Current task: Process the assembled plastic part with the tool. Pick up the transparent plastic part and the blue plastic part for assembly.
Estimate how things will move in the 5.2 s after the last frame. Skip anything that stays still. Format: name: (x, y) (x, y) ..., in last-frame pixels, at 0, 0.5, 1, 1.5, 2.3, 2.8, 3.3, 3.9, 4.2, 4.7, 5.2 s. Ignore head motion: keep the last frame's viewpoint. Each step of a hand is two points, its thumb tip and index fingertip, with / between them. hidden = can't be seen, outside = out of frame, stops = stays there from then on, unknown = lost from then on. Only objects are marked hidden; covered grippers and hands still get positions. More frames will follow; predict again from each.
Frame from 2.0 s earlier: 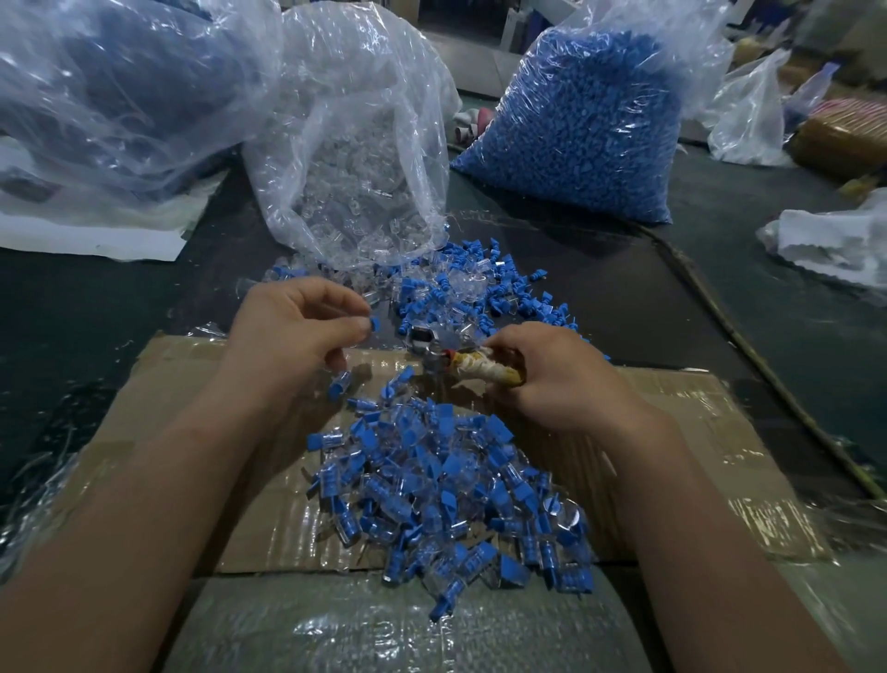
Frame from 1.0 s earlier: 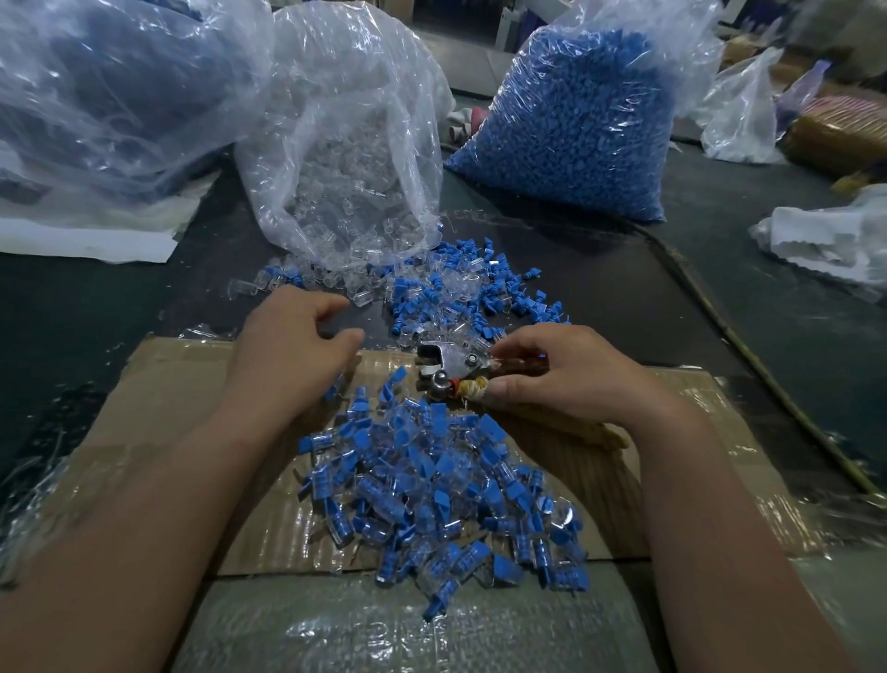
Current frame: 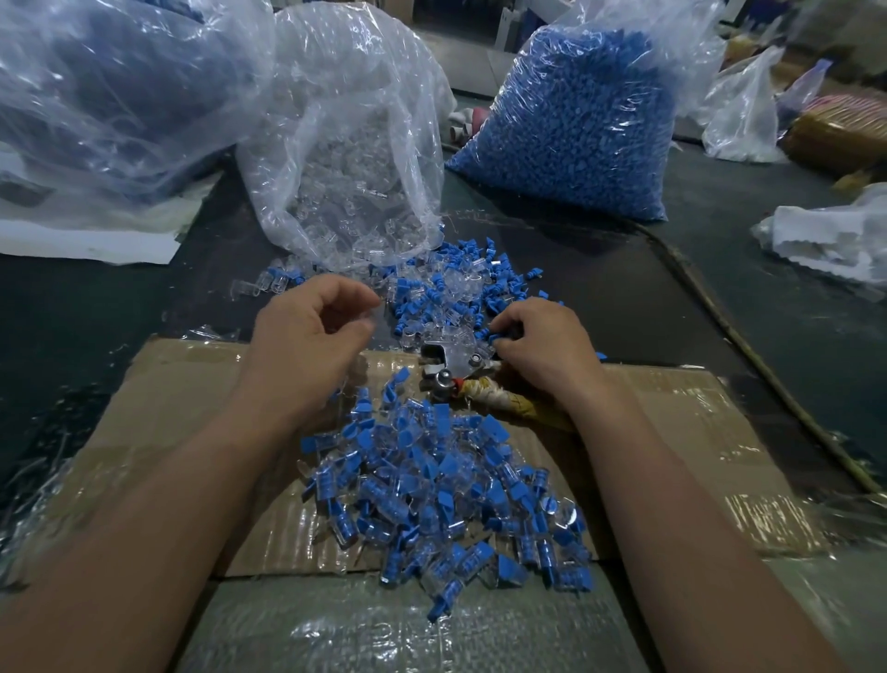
pliers with wrapped handle: (488, 387) (488, 387) (488, 387) (488, 387) (488, 387) (488, 387) (488, 387) (488, 387) (488, 387) (488, 387) (481, 359)
transparent plastic part: (373, 314) (390, 318) (407, 331) (407, 341) (415, 335) (419, 344) (411, 346) (418, 343) (417, 349) (399, 330) (393, 323)
blue plastic part: hidden (501, 294) (416, 311) (414, 337) (434, 328) (426, 336) (418, 345) (426, 343) (424, 349) (406, 324) (398, 319)
left hand: (372, 320)/(386, 305) (398, 332)/(399, 301) (416, 346)/(418, 304) (417, 351)/(425, 305) (406, 342)/(423, 301) (430, 348)/(419, 335) (413, 359)/(418, 348) (417, 356)/(426, 346) (420, 359)/(421, 350) (399, 337)/(397, 326) (390, 332)/(392, 321)
right hand: (495, 331)/(485, 322) (488, 300)/(485, 288) (418, 325)/(408, 308) (409, 337)/(414, 332) (428, 349)/(432, 305) (412, 363)/(429, 332) (410, 362)/(403, 317) (421, 352)/(414, 307) (415, 359)/(410, 327) (510, 437)/(486, 360) (511, 370)/(495, 352)

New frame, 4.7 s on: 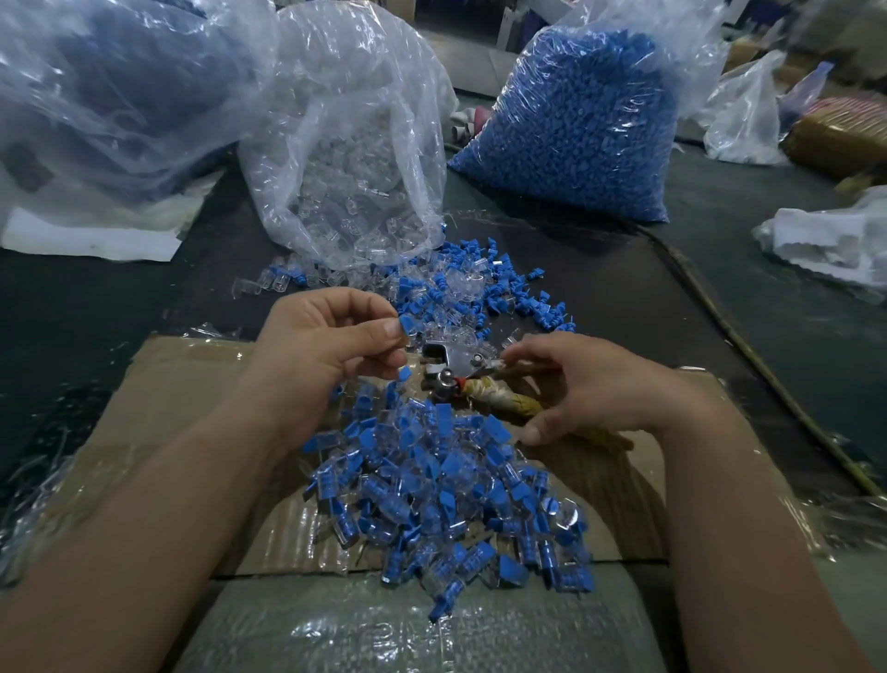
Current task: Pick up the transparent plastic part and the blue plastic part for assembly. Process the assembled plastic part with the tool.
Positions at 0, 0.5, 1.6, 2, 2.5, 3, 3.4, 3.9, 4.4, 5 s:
pliers with wrapped handle: (485, 383) (481, 359) (460, 326) (455, 328) (451, 328) (481, 356) (496, 374) (498, 379) (505, 383) (505, 383)
transparent plastic part: (401, 329) (394, 322) (389, 309) (389, 310) (385, 307) (391, 328) hidden hidden hidden hidden
blue plastic part: (407, 323) (400, 318) (392, 304) (391, 303) (387, 300) (402, 332) hidden hidden hidden hidden
left hand: (400, 336)/(399, 325) (391, 331)/(393, 320) (392, 311)/(389, 302) (386, 311)/(389, 305) (386, 311)/(389, 305) (388, 328)/(388, 308) (440, 374)/(456, 375) (393, 319)/(410, 313) (401, 316)/(409, 343) (379, 316)/(396, 279)
right hand: (511, 437)/(487, 360) (512, 370)/(495, 352) (450, 357)/(468, 329) (450, 357)/(469, 347) (446, 356)/(463, 346) (483, 393)/(485, 340) (501, 422)/(498, 344) (496, 399)/(496, 346) (517, 319)/(508, 318) (489, 330)/(478, 319)

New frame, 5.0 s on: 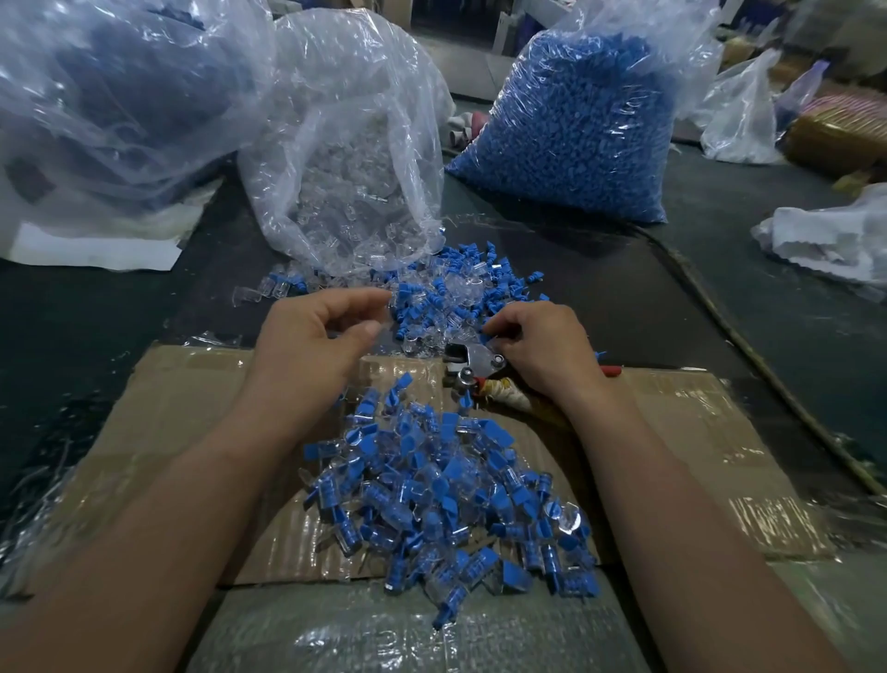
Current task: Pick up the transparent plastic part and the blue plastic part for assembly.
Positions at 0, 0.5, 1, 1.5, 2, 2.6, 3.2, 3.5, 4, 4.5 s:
transparent plastic part: (384, 318) (394, 327) (419, 336) (417, 346) (421, 347) (418, 350) (419, 353) (414, 343) (416, 348) (407, 340)
blue plastic part: hidden (511, 300) (439, 332) (425, 344) (429, 345) (424, 350) (426, 352) (421, 343) (423, 348) (412, 339)
left hand: (378, 322)/(395, 285) (385, 324)/(391, 310) (412, 338)/(417, 327) (416, 345)/(425, 330) (421, 359)/(420, 332) (424, 355)/(419, 346) (423, 357)/(419, 350) (416, 352)/(413, 342) (418, 358)/(415, 347) (406, 346)/(403, 339)
right hand: (489, 333)/(478, 323) (499, 309)/(501, 296) (415, 350)/(430, 323) (417, 363)/(413, 324) (420, 361)/(413, 327) (425, 349)/(409, 334) (423, 350)/(411, 338) (412, 363)/(405, 322) (414, 367)/(406, 334) (526, 408)/(518, 355)

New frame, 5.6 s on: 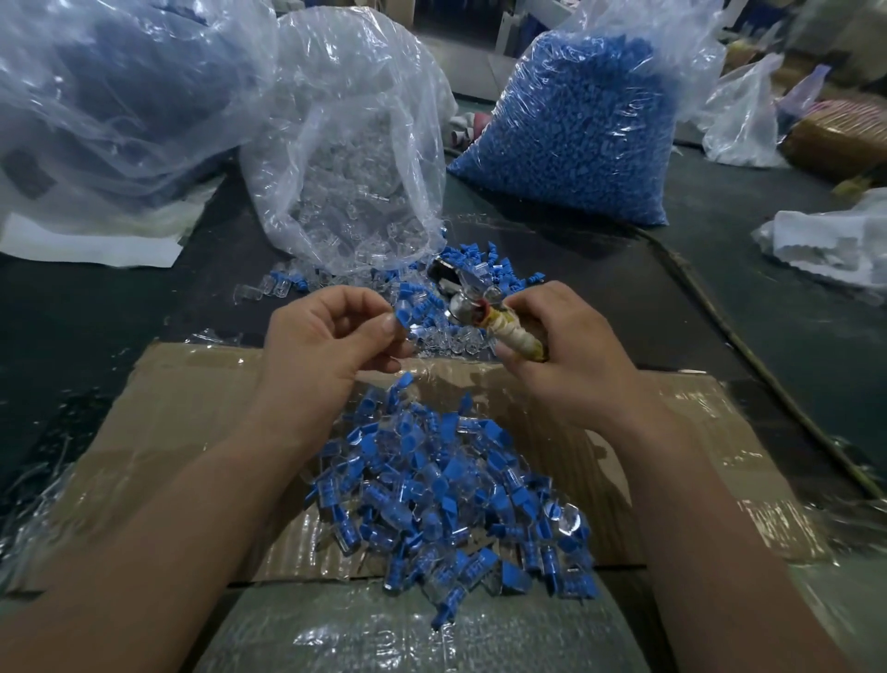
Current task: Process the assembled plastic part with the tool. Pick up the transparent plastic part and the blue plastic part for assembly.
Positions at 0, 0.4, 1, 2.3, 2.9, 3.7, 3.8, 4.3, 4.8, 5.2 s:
pliers with wrapped handle: (493, 314) (465, 330) (458, 334) (503, 374) (504, 378) stops
transparent plastic part: hidden hidden hidden hidden hidden hidden hidden (415, 346) (413, 342) (405, 330)
left hand: (398, 325)/(396, 317) (394, 315)/(397, 309) (395, 318)/(398, 313) (463, 417)/(474, 417) (432, 306)/(419, 349) (403, 338)/(398, 336) (398, 341)/(393, 336) (417, 344)/(419, 339) (410, 342)/(414, 340) (395, 329)/(407, 308)
right hand: (489, 346)/(493, 316) (461, 361)/(466, 328) (451, 363)/(470, 357) (499, 411)/(501, 347) (494, 374)/(500, 344) (484, 316)/(475, 309) (488, 319)/(476, 312) (493, 334)/(482, 319) (503, 326)/(490, 303) (491, 313)/(494, 296)

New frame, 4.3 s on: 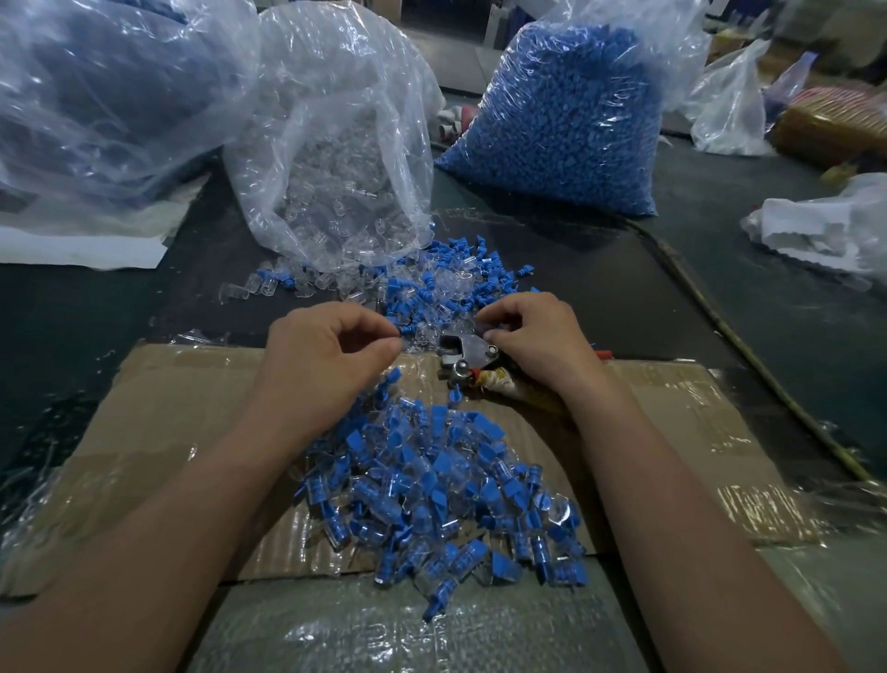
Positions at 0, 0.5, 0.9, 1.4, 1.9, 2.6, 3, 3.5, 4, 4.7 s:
transparent plastic part: (403, 340) (400, 337) (393, 325) (407, 331) (405, 329) (403, 339) (406, 345) stops
blue plastic part: hidden (492, 306) (486, 296) (426, 318) (414, 321) (411, 339) (414, 344) (423, 339) stops
left hand: (405, 338)/(406, 334) (398, 336)/(402, 335) (382, 324)/(393, 303) (405, 330)/(406, 325) (413, 337)/(415, 321) (406, 345)/(404, 332) (406, 347)/(404, 340) (407, 353)/(418, 341) stops
right hand: (483, 328)/(471, 313) (492, 319)/(478, 296) (479, 306)/(481, 289) (430, 313)/(425, 308) (404, 331)/(406, 308) (397, 366)/(396, 321) (399, 364)/(395, 315) (411, 358)/(412, 308) (415, 356)/(418, 320) (416, 349)/(414, 319)

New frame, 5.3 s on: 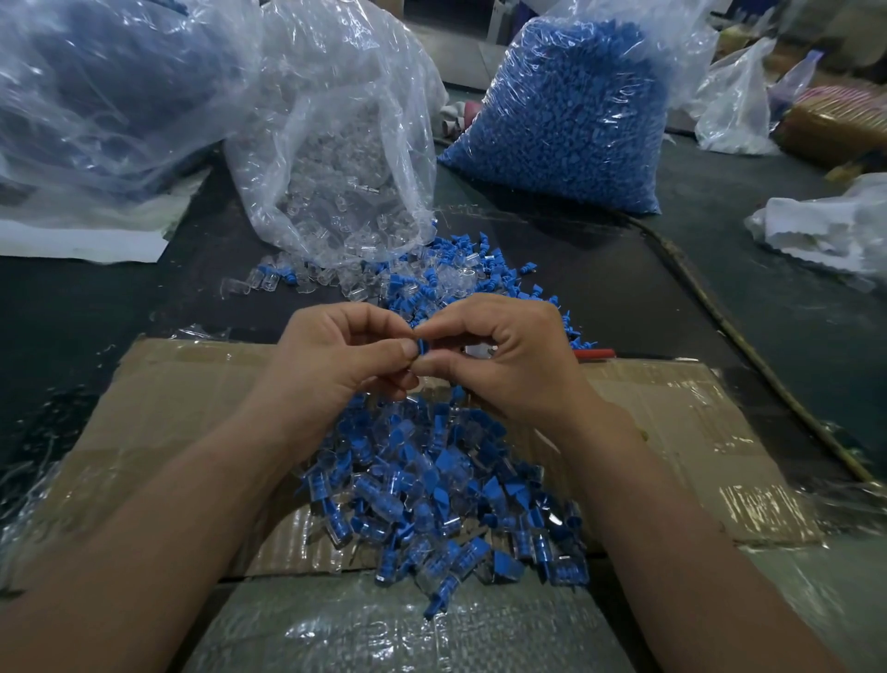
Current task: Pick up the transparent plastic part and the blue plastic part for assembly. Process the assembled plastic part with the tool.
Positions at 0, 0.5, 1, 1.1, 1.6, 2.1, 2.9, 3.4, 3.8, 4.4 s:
pliers with wrapped handle: (452, 374) (452, 374) (500, 370) (502, 359) (499, 290) (442, 323) (437, 328) (442, 327) (469, 350) (477, 367)
transparent plastic part: (416, 347) (395, 331) (395, 332) (394, 332) (387, 319) (379, 305) (375, 309) (373, 302) (370, 336) hidden
blue plastic part: (423, 346) (403, 327) (402, 328) (401, 327) (392, 314) (380, 299) (377, 302) (374, 295) (380, 337) hidden
left hand: (417, 356)/(417, 344) (394, 337)/(395, 326) (394, 336)/(396, 325) (393, 333)/(394, 324) (386, 316)/(386, 310) (376, 304)/(378, 295) (373, 310)/(377, 304) (366, 302)/(370, 298) (367, 333)/(370, 324) (378, 387)/(373, 398)
right hand: (412, 356)/(410, 323) (514, 398)/(507, 345) (515, 404)/(501, 353) (519, 387)/(505, 362) (496, 321)/(498, 306) (444, 356)/(442, 316) (444, 359)/(449, 343) (447, 354)/(445, 318) (464, 377)/(472, 333) (472, 387)/(482, 341)

